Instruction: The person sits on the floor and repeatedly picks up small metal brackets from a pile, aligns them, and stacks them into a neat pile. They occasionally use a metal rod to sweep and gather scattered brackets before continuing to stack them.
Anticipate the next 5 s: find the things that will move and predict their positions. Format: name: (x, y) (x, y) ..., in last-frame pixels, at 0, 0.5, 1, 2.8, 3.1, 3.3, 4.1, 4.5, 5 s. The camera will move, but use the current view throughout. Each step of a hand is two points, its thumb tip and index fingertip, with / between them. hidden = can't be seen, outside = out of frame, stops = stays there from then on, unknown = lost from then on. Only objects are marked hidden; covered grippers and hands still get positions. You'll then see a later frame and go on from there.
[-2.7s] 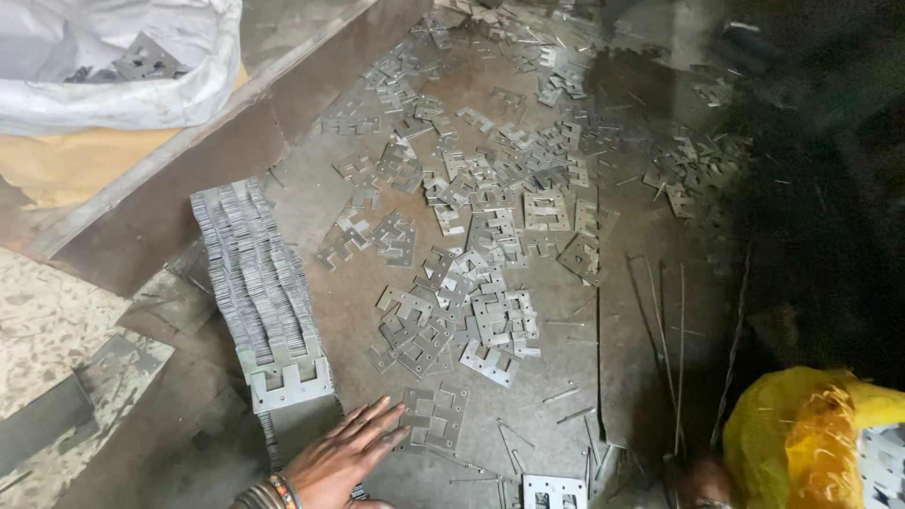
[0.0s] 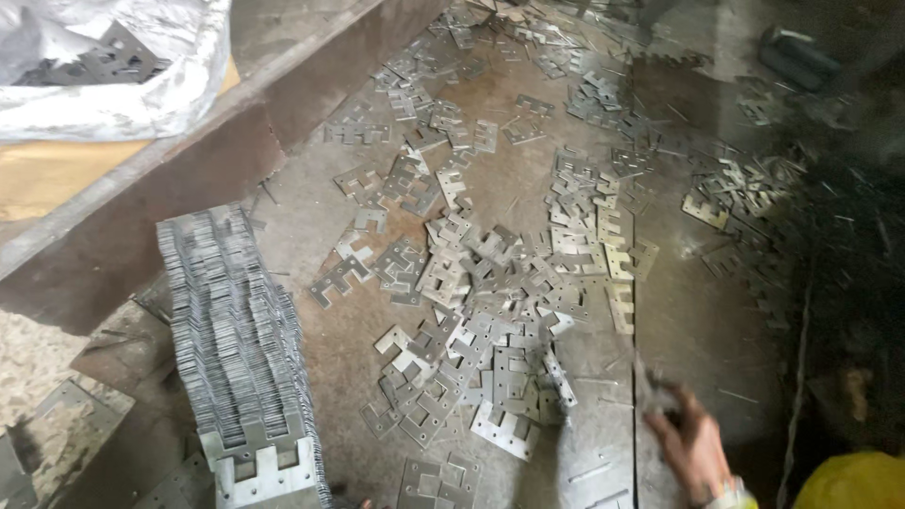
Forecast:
bent metal wire rod: (629, 346) (638, 216) (584, 352) (472, 186) (545, 292) (510, 242) (449, 249) (546, 380) (398, 323)
heap of loose metal brackets: (495, 325) (482, 327) (490, 327) (469, 321) (468, 319) (456, 317) (448, 317) (470, 375) (465, 365)
right hand: (644, 405)/(655, 374) (634, 246)/(639, 254) (636, 471)/(644, 435) (518, 267)/(521, 243) (619, 384)/(614, 352) (573, 332)/(582, 304) (506, 326)/(506, 299) (617, 475)/(620, 441) (480, 393)/(474, 362)

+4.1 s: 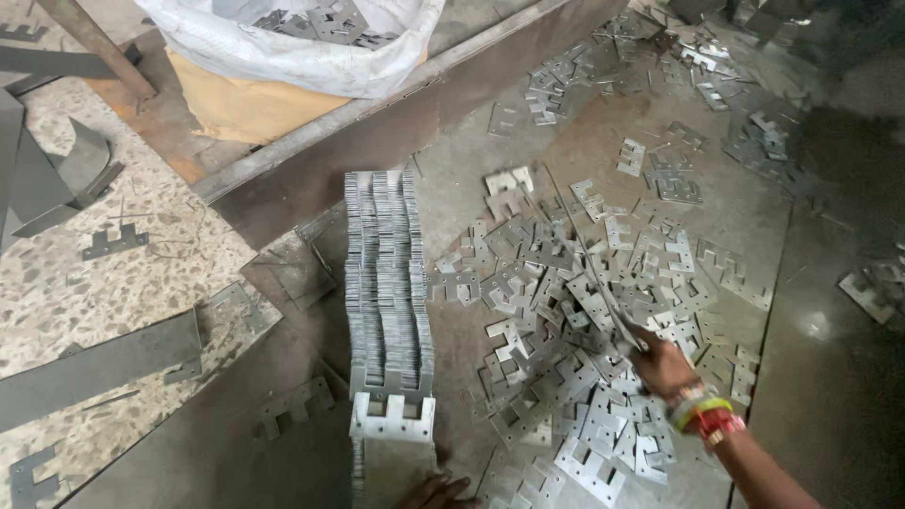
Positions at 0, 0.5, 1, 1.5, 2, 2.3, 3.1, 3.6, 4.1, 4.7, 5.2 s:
bent metal wire rod: (587, 262) (658, 419) (538, 320) (688, 405) (751, 295) (707, 371) (666, 312) (659, 317) (629, 413) (662, 459) (808, 362)
heap of loose metal brackets: (587, 325) (600, 369) (603, 351) (616, 376) (608, 341) (606, 373) (611, 360) (614, 372) (619, 371) (624, 386) (686, 388)
left hand: outside/(479, 497) outside outside (419, 401)/(434, 337) (417, 373)/(433, 323) (414, 375)/(430, 323) (416, 367)/(430, 316) (408, 372)/(426, 318) (402, 378)/(419, 326) (396, 382)/(420, 327) (517, 461)/(524, 419)
right hand: (628, 351)/(632, 325) outside/(727, 503) (599, 406)/(597, 374) outside/(781, 507) (728, 348)/(749, 346) (698, 460)/(718, 436) (676, 395)/(683, 374) (683, 419)/(696, 389) (677, 491)/(672, 460) outside (800, 447)/(829, 439)

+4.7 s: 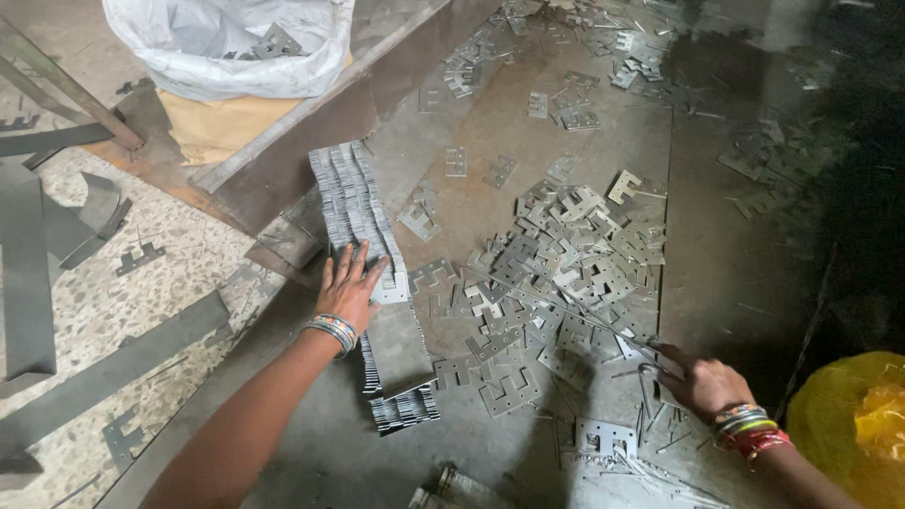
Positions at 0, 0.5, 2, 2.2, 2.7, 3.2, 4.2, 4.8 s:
bent metal wire rod: (601, 325) (686, 222) (721, 294) stops
small stack of E-shaped metal brackets: hidden hidden hidden hidden (554, 348) (557, 357) (550, 387) (546, 377)
heap of loose metal brackets: (559, 276) (602, 261) stops
left hand: (379, 306)/(387, 258) (486, 345)/(486, 315) (540, 291)/(527, 282) (535, 275)/(524, 274) (549, 329)/(562, 326) (547, 340)/(555, 335) (548, 381)/(546, 377) (549, 376)/(545, 361)
right hand: (670, 374)/(671, 354) (694, 286)/(716, 277) (606, 344)/(610, 315) (645, 361)/(637, 342) (609, 327)/(600, 315) (632, 356)/(625, 344) (600, 352)/(585, 330) (677, 350)/(655, 324)

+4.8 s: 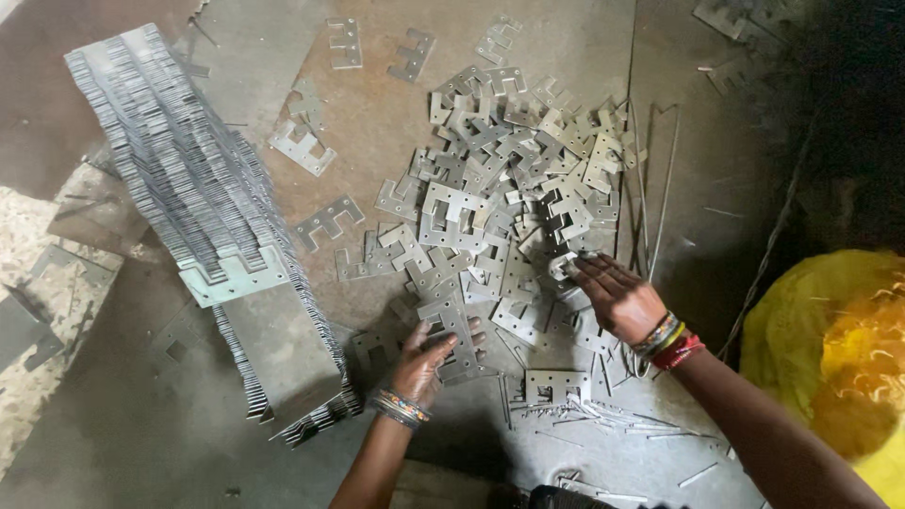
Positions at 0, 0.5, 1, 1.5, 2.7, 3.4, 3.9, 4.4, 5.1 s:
small stack of E-shaped metal brackets: (450, 336) (456, 345) (458, 354) (453, 353) (452, 360) (470, 357) (470, 357) (475, 355) (466, 359)
E-shaped metal bracket: hidden hidden hidden hidden hidden (577, 319) (617, 304) hidden hidden
left hand: (451, 339)/(449, 315) (459, 341)/(461, 316) (458, 345)/(462, 322) (454, 345)/(456, 324) (450, 355)/(446, 331) (469, 347)/(473, 328) (469, 349)/(470, 327) (477, 348)/(479, 331) (468, 349)/(469, 331)
right hand: (596, 293)/(573, 267) (587, 327)/(585, 307) (554, 294)/(567, 283) (563, 239)/(577, 226) (547, 243)/(566, 213) (585, 330)/(579, 311) (621, 326)/(634, 308) unknown

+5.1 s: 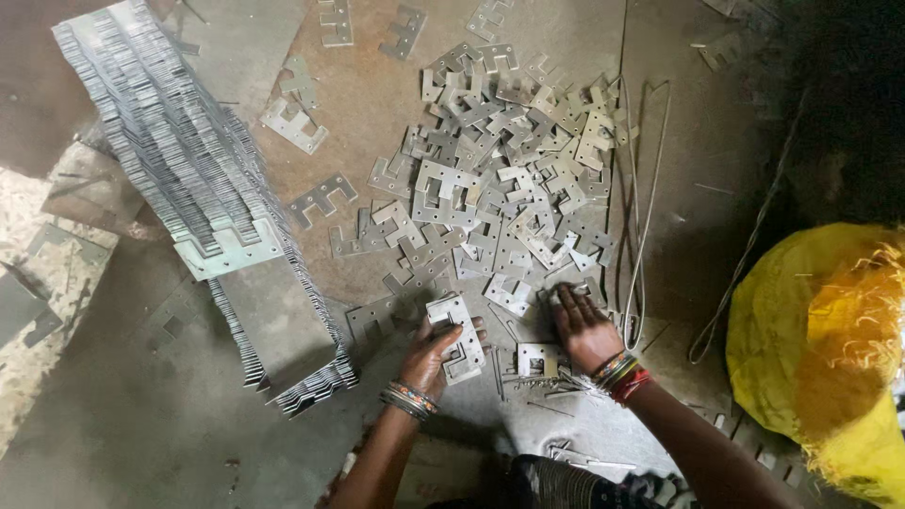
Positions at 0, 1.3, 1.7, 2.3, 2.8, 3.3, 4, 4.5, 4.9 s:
small stack of E-shaped metal brackets: (455, 336) (467, 334) (463, 342) (475, 345) (489, 328) (465, 323) (499, 233) (488, 226) hidden
E-shaped metal bracket: hidden hidden hidden hidden (532, 310) (542, 327) (591, 322) (581, 319) (574, 317)
left hand: (458, 327)/(458, 309) (473, 331)/(471, 316) (468, 327)/(469, 318) (485, 331)/(482, 315) (505, 351)/(499, 322) (476, 312)/(472, 286) (496, 212)/(525, 237) (482, 208)/(515, 223) (484, 204)/(519, 222)
right hand: (569, 316)/(556, 292) (548, 327)/(544, 313) outside (634, 337)/(635, 330) (567, 336)/(566, 307) (562, 345)/(562, 330) (600, 358)/(600, 342) (589, 353)/(586, 337) (582, 354)/(579, 339)

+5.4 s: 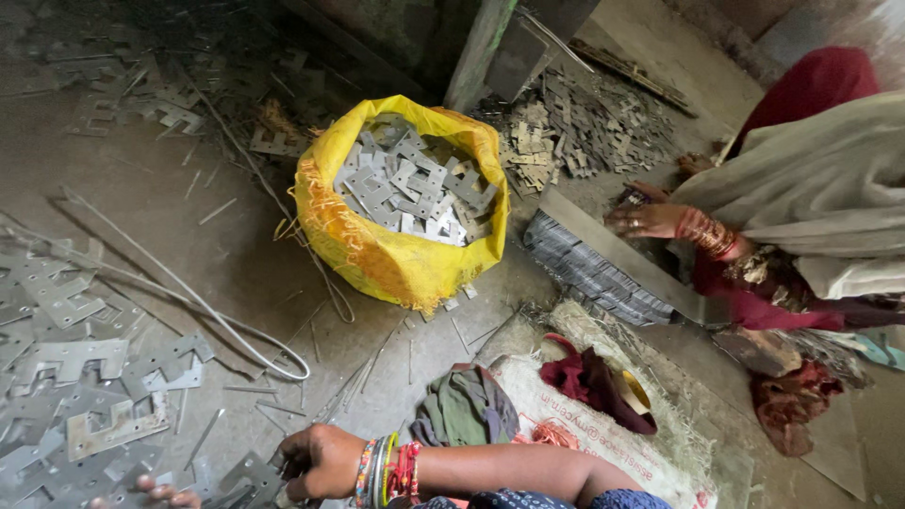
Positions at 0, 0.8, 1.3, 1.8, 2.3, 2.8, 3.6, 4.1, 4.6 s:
E-shaped metal bracket: (247, 484) outside outside outside (148, 495) outside hidden hidden hidden
left hand: (90, 486)/(140, 460) outside outside outside outside outside outside outside outside
right hand: (292, 491)/(289, 478) outside outside (184, 505)/(145, 493) (209, 474)/(180, 470) outside (196, 359)/(180, 352) (168, 379)/(166, 364) (204, 455)/(186, 425)

